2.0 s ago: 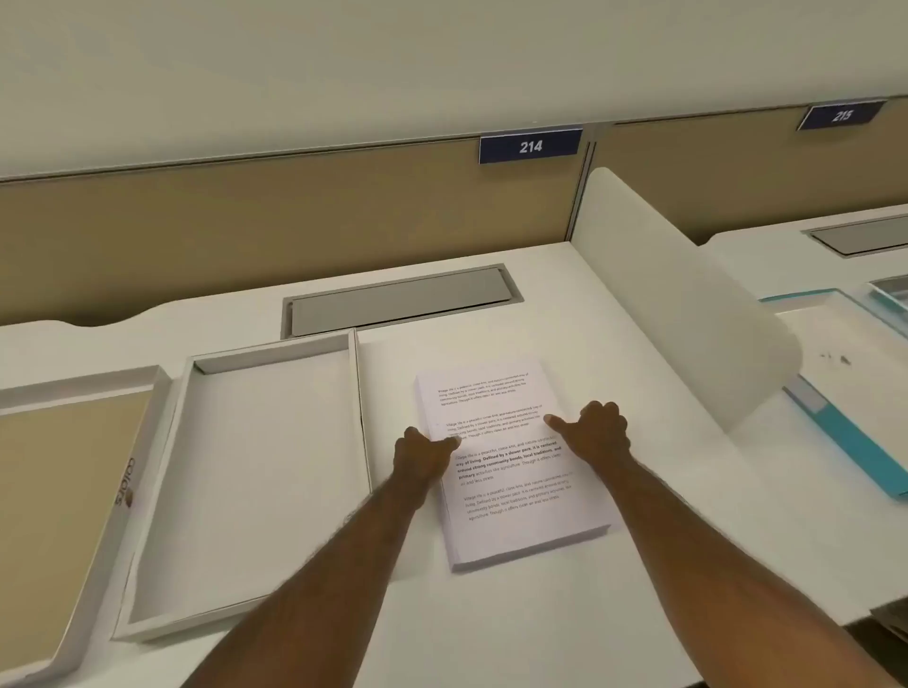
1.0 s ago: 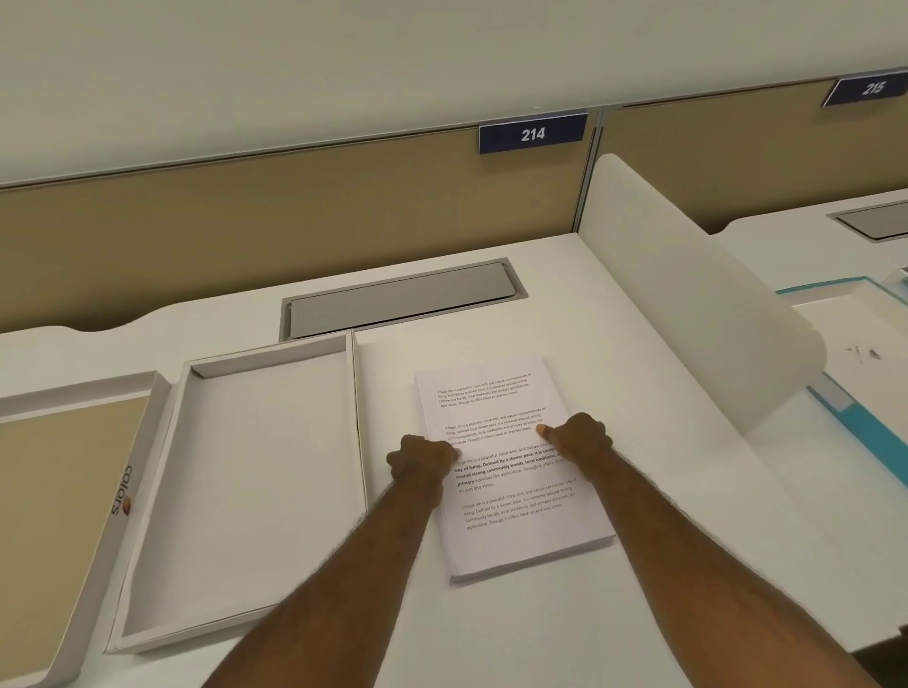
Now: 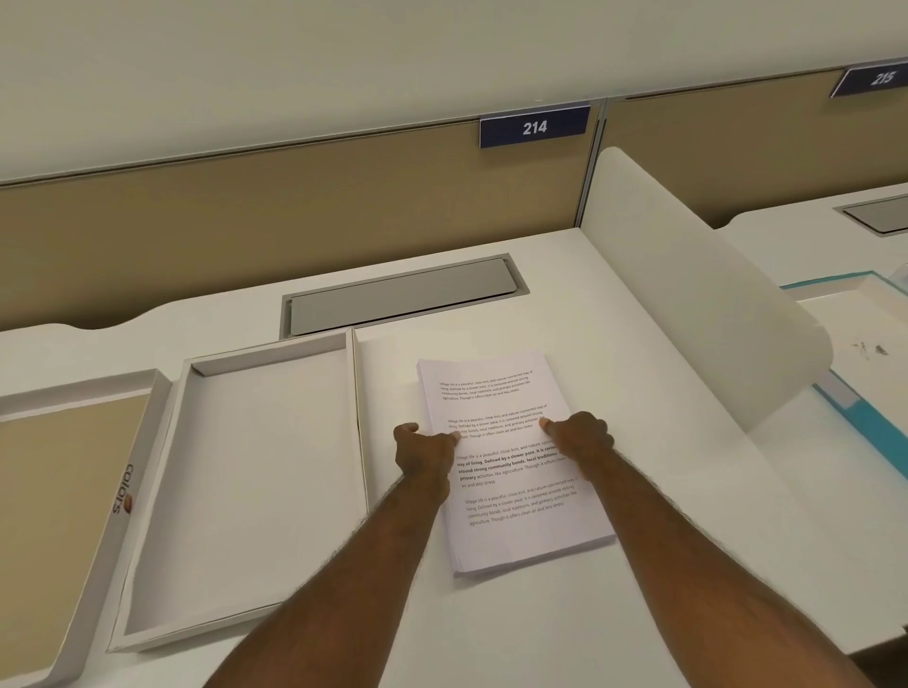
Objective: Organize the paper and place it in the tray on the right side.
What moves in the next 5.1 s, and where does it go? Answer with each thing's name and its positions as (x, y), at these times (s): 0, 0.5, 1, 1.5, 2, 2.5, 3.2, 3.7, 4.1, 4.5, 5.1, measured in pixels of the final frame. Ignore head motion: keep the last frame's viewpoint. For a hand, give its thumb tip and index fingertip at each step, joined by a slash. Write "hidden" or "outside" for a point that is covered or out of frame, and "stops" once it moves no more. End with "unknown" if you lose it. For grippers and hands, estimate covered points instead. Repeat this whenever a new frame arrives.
stack of printed white paper: (511, 458) (519, 442) (498, 382) (493, 394) (490, 394) (491, 382) (490, 387) (492, 390) (486, 378) (384, 386) (254, 460)
left hand: (458, 435)/(426, 427) (466, 423)/(452, 401) (437, 383)/(419, 355) (443, 381)/(425, 360) (455, 375)/(425, 351) (441, 372)/(427, 354) (443, 377)/(422, 359) (436, 396)/(421, 369) (425, 384)/(409, 359) (308, 395)/(297, 377) (188, 468)/(179, 462)
right hand: (542, 415)/(575, 425) (532, 399)/(548, 402) (542, 358)/(565, 345) (537, 375)/(558, 350) (537, 358)/(561, 340) (534, 365)/(551, 348) (521, 381)/(556, 357) (534, 383)/(558, 361) (539, 359)/(550, 343) (423, 359)/(431, 350) (297, 427)/(321, 418)

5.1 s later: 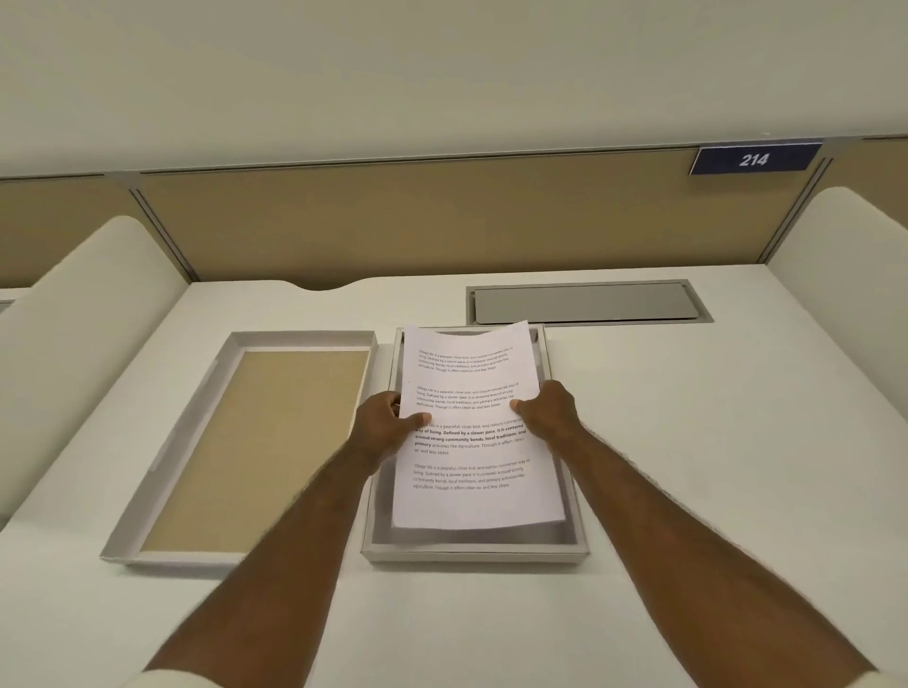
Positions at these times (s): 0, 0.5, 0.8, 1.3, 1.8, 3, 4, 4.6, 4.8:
left hand: (428, 417)/(414, 412) (434, 421)/(415, 416) (432, 425)/(412, 420) (429, 429)/(409, 419) (428, 432)/(396, 396) (438, 442)/(418, 410) (447, 408)/(415, 370) (456, 374)/(439, 352) (456, 377)/(437, 357)
right hand: (514, 403)/(528, 400) (512, 415)/(529, 413) (510, 415)/(527, 413) (511, 417)/(527, 407) (511, 418)/(535, 402) (508, 406)/(538, 399) (465, 436)/(506, 379) (478, 536)/(476, 427) (478, 536)/(474, 425)

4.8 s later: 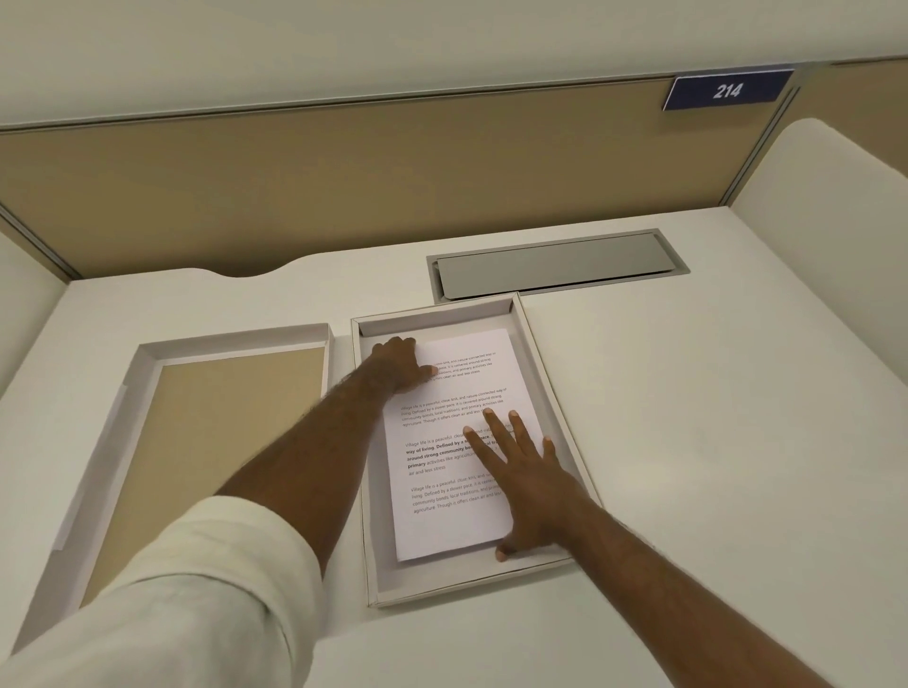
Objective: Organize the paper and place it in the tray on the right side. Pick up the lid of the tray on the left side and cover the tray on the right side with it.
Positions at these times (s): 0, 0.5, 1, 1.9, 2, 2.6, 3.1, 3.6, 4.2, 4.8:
green and white box lid with tan interior: (209, 474) (209, 474) (209, 474) (202, 480) (184, 464) (155, 255) (370, 16) (453, 165) (452, 262) (456, 354)
left hand: (436, 368)/(408, 345) (435, 371)/(403, 331) (273, 388)/(252, 354) (29, 592)/(40, 568) (3, 581)/(10, 555) (81, 444)/(57, 420) (328, 378)/(302, 383) (512, 455)/(405, 403) (337, 346)/(360, 352) (360, 398)/(352, 390)
right hand: (492, 551)/(471, 427) (481, 553)/(474, 431) (354, 457)/(370, 403) (325, 495)/(316, 482) (318, 478)/(308, 459) (384, 290)/(362, 256) (190, 309)/(278, 184) (540, 292)/(545, 218) (575, 271)/(558, 262) (546, 325)/(543, 319)

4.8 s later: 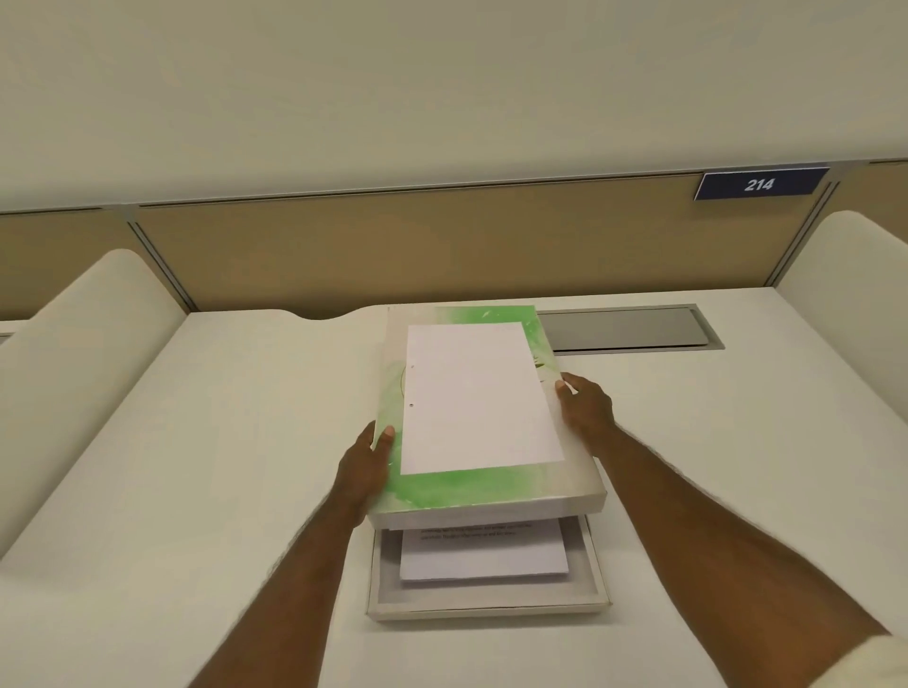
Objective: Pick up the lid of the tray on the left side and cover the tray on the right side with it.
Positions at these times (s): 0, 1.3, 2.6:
green and white box lid with tan interior: (477, 400) (483, 468) (480, 476)
left hand: (387, 427)/(383, 421) (382, 502)/(373, 502) (376, 514)/(373, 490)
right hand: (560, 382)/(561, 377) (572, 452)/(576, 435) (571, 474)/(573, 448)

